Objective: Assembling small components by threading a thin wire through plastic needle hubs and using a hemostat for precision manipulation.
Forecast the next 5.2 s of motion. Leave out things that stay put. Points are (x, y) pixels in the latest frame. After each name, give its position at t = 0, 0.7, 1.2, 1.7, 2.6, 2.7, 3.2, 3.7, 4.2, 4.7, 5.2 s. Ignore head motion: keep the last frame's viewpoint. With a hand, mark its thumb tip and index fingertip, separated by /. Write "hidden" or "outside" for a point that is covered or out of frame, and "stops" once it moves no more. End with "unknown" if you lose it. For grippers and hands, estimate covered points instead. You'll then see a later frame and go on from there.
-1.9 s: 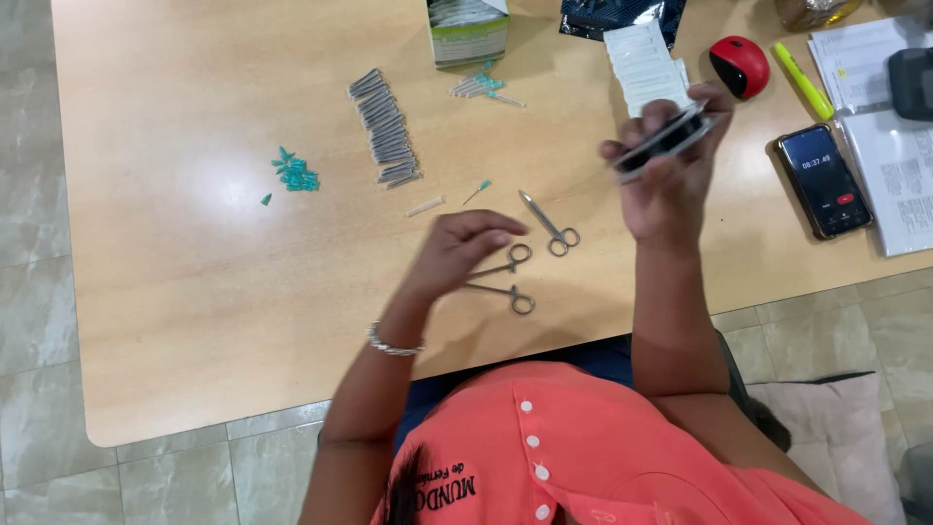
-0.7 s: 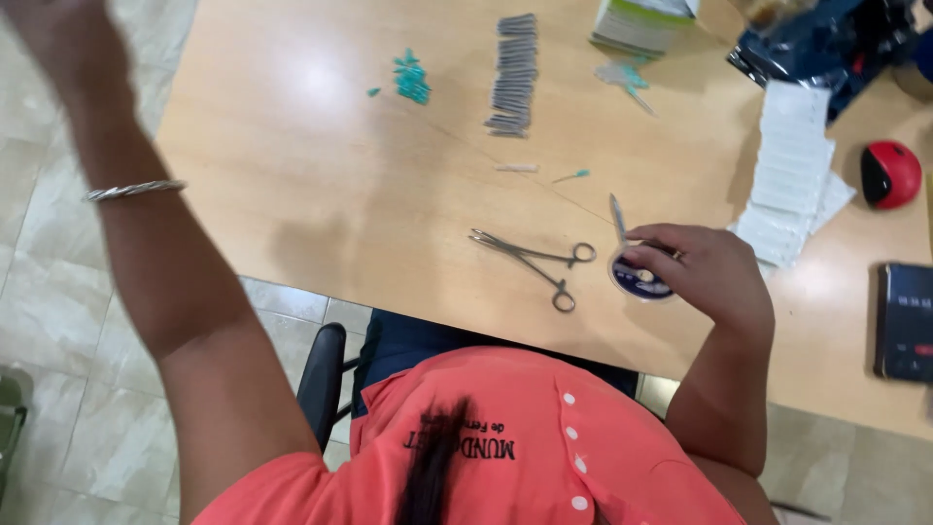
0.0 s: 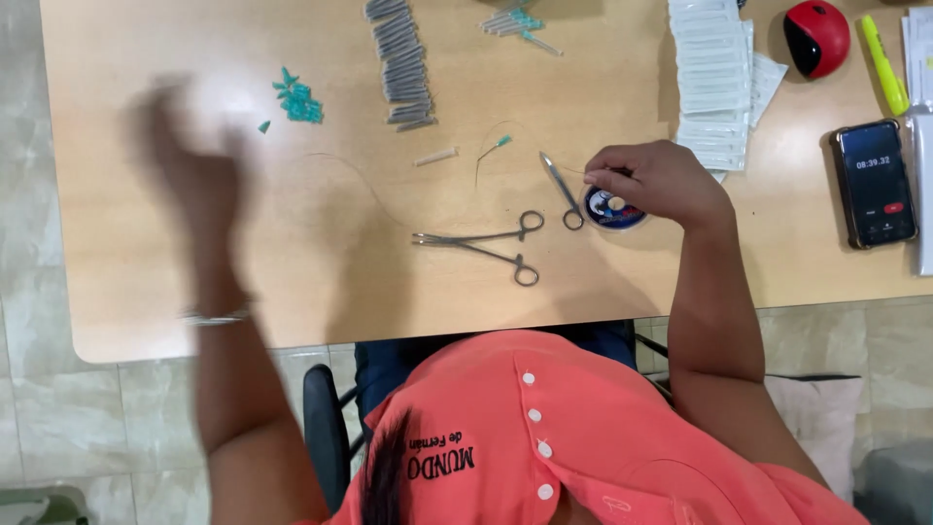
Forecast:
clear spool with blue label: (617, 204) (625, 155) stops
small steel scissors: (564, 190) (564, 190) (568, 201) (603, 210) (578, 189) (568, 189) stops
length of thin wire: (401, 220) (377, 193) (375, 193) (374, 194) (383, 201) (380, 214) (379, 215) (395, 191) (606, 34) (582, 87) (547, 88)
needle with teal hub: (501, 143) (501, 143) (501, 143) (501, 143) (501, 143) (501, 143) (501, 143) (460, 118) (402, 83) (397, 113) (411, 116)
left hand: (244, 130)/(189, 97) (555, 154)/(549, 171) (553, 154)/(554, 148) (552, 151)/(554, 144) (521, 160)/(531, 158) (518, 184)/(528, 186) (512, 162)/(509, 154) (501, 143)/(503, 133) (401, 96)/(405, 74) (396, 119)/(393, 102) (409, 122)/(407, 107)
right hand: (591, 175)/(592, 186) (595, 146)/(593, 134) (580, 226)/(586, 201) (587, 233)/(594, 227) (581, 212)/(587, 205) (560, 206)/(566, 194) (558, 208)/(563, 198) (548, 213)/(552, 209) outside (451, 138)/(457, 139) (444, 153)/(453, 156)

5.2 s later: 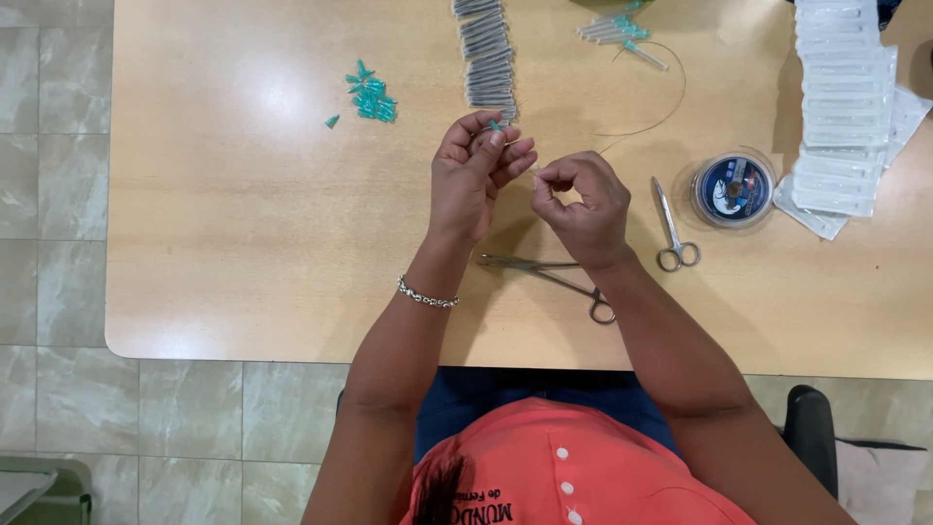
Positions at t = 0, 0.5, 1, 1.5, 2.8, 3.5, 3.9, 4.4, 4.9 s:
length of thin wire: (674, 108) (615, 134) (612, 134) (612, 135) (612, 136) (605, 146) (608, 146) (609, 147) (654, 136)
needle with teal hub: (497, 127) (497, 128) (497, 127) (498, 128) (500, 129) (482, 121) (503, 128) (505, 129) (560, 179)
left hand: (495, 133)/(495, 116) (496, 134)/(494, 116) (501, 136)/(499, 118) (501, 135)/(499, 120) (504, 137)/(501, 122) (489, 127)/(476, 98) (505, 135)/(487, 101) (507, 136)/(489, 102) (558, 185)/(548, 131)
right hand: (535, 171)/(545, 175) (540, 169)/(546, 175) (544, 172)/(547, 175) (545, 173)/(547, 176) (530, 175)/(551, 162) (534, 169)/(540, 171) (531, 171)/(542, 162) (536, 174)/(541, 172) (580, 146)/(576, 148)

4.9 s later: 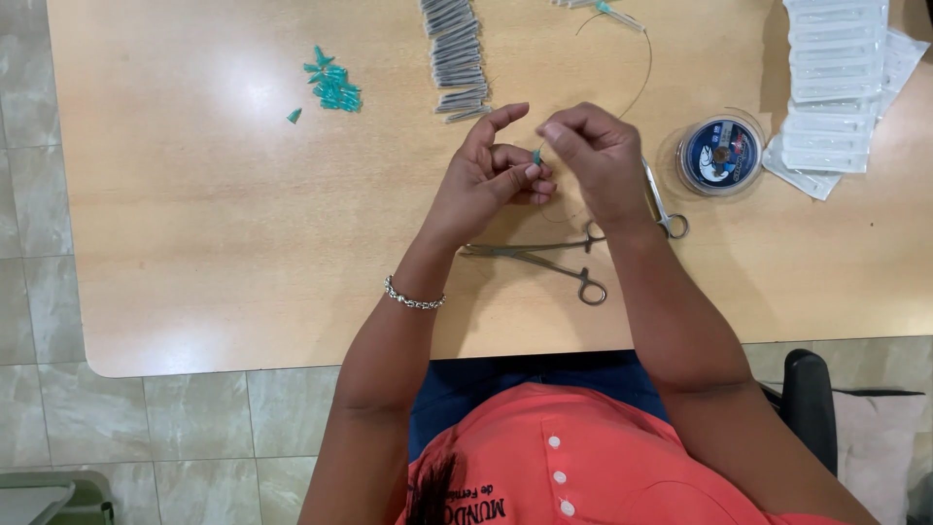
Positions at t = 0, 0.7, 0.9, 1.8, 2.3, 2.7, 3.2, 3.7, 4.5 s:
length of thin wire: (631, 106) (599, 203) (540, 221) (563, 110) (535, 130) (562, 110) (563, 106) (561, 100) (546, 105)
left hand: (534, 166)/(520, 108) (531, 164)/(534, 145) (539, 171)/(542, 155) stops
right hand: (554, 123)/(550, 125) (567, 117)/(564, 116) (535, 138)/(535, 134) (539, 138)/(542, 140) (542, 139)/(546, 136) (596, 89)/(598, 95) (597, 88)/(599, 92) (558, 126)/(585, 106) (543, 137)/(574, 101)

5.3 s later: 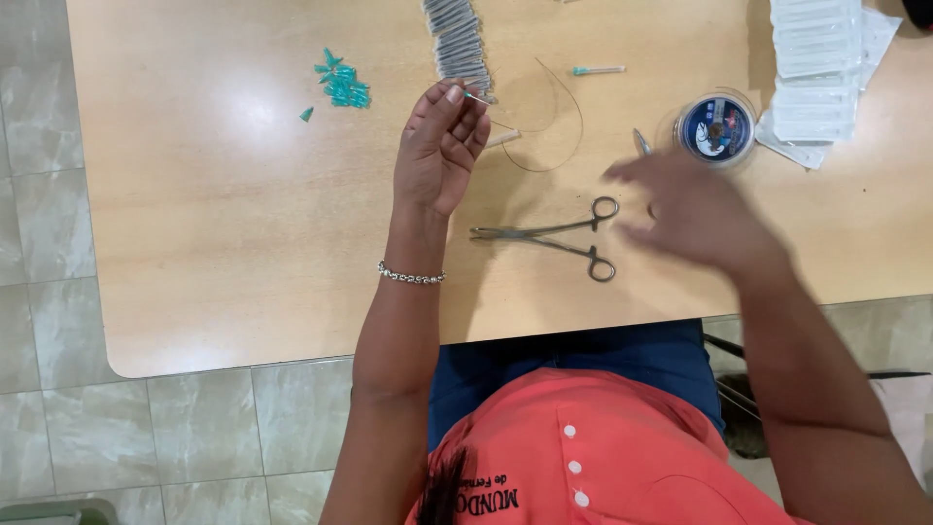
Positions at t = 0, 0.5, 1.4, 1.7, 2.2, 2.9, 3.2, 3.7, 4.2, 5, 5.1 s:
curved steel hemostat: (542, 236) (550, 240) (493, 148) stops
length of thin wire: (551, 131) (547, 124) (535, 106) (535, 99) stops
needle with teal hub: (469, 95) (481, 93) (452, 79) (456, 83) (461, 83) (465, 85) stops
left hand: (458, 96)/(456, 88) (477, 104)/(464, 96) (447, 84)/(440, 82) (453, 87)/(447, 84) (457, 87)/(449, 83) (460, 86)/(465, 84) stops
right hand: (628, 214)/(621, 179) (618, 262)/(609, 235) (494, 229)/(499, 215) (495, 229)/(505, 221) (488, 214)/(512, 214) (487, 227)/(515, 221) (490, 227)/(517, 219) (486, 218)/(515, 214) (485, 221)/(524, 214) (485, 220)/(518, 215) (485, 221)/(517, 216)

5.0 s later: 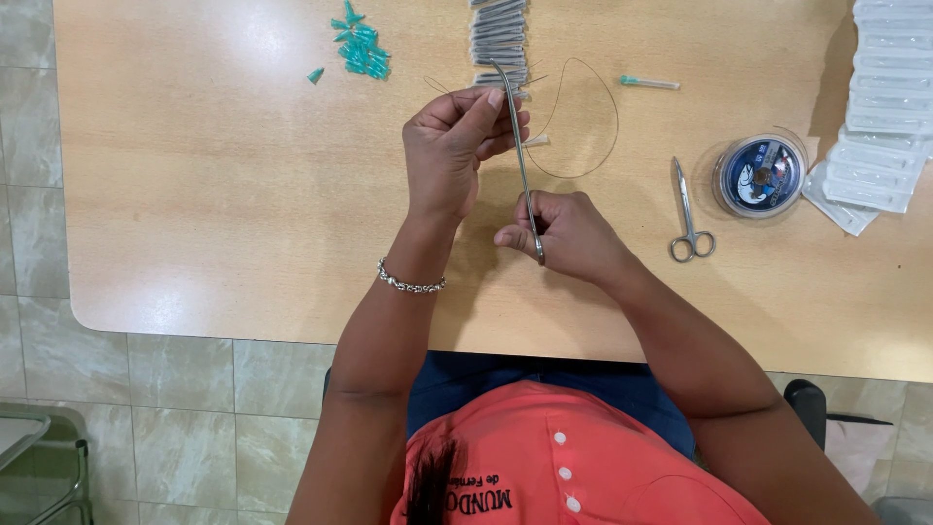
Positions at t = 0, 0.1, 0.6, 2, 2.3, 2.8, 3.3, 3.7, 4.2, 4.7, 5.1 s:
curved steel hemostat: (522, 160) (522, 161) (520, 160) (550, 247) stops
length of thin wire: (579, 120) (579, 120) (579, 118) (578, 147) (598, 121) (686, 78) (681, 77) (676, 76) (671, 75) (633, 81) (576, 57)
needle with teal hub: (503, 93) (503, 94) (500, 95) (527, 116) (570, 159) (427, 83) (439, 100) (447, 112) (455, 124) stops
left hand: (498, 95)/(505, 103) (497, 97)/(506, 103) (497, 99)/(502, 104) (513, 123)/(532, 121) (559, 162)/(574, 162) (415, 98)/(426, 90) (210, 60)/(204, 43) (497, 79)/(483, 97) (574, 148)/(589, 158) (552, 134)/(527, 103) (567, 162)/(553, 131)
right hand: (494, 238)/(531, 238) (495, 239)/(530, 239) (492, 235)/(527, 235) (583, 230)/(592, 207) (572, 170)/(579, 155) outside outside (621, 109)/(630, 113) (600, 152)/(606, 162) (598, 142)/(595, 137) (587, 144)/(581, 134)

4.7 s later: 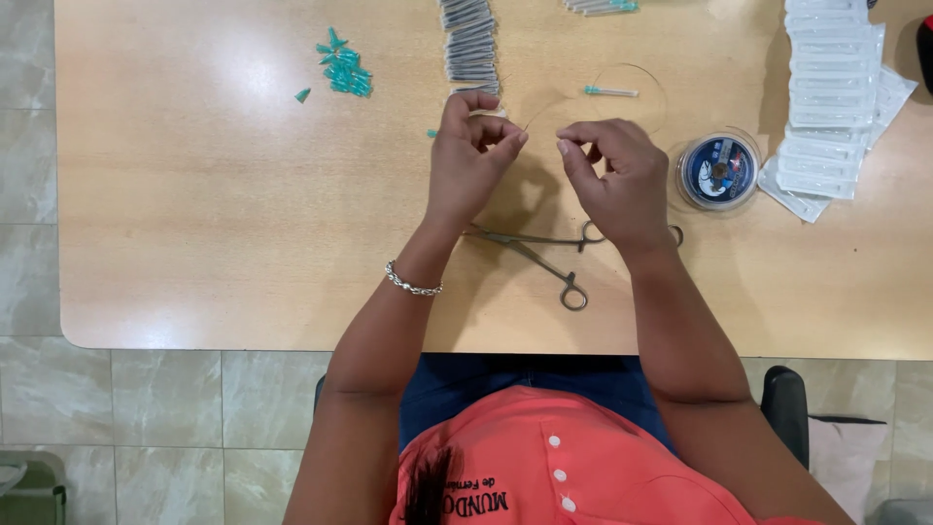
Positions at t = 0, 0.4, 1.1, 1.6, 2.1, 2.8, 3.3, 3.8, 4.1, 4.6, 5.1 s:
curved steel hemostat: (529, 248) (529, 248) (529, 248) (529, 248) (529, 248) (529, 248) (529, 248) (560, 247) (573, 240) (529, 157) (535, 160)
length of thin wire: (590, 85) (539, 67) (540, 94) (541, 96) (540, 95) (541, 95) (541, 103) (538, 100) (534, 95) (531, 90) (536, 85)
left hand: (522, 137)/(498, 111) (538, 162)/(524, 137) (549, 173)/(532, 139) (548, 173)/(532, 138) (548, 174)/(533, 140) (547, 177)/(532, 146) (525, 153)/(509, 122) (507, 133)/(483, 106) (498, 123)/(470, 95) (495, 119)/(492, 104) (514, 130)/(511, 116)
right hand: (563, 141)/(560, 136) (554, 144)/(549, 136) (564, 138)/(561, 141) (556, 147)/(561, 149) (560, 142)/(564, 146) (556, 149)/(557, 154) (576, 285)/(578, 235) (611, 289)/(617, 268) (581, 320)/(608, 270) (578, 226)/(505, 235) (605, 241)/(510, 239)

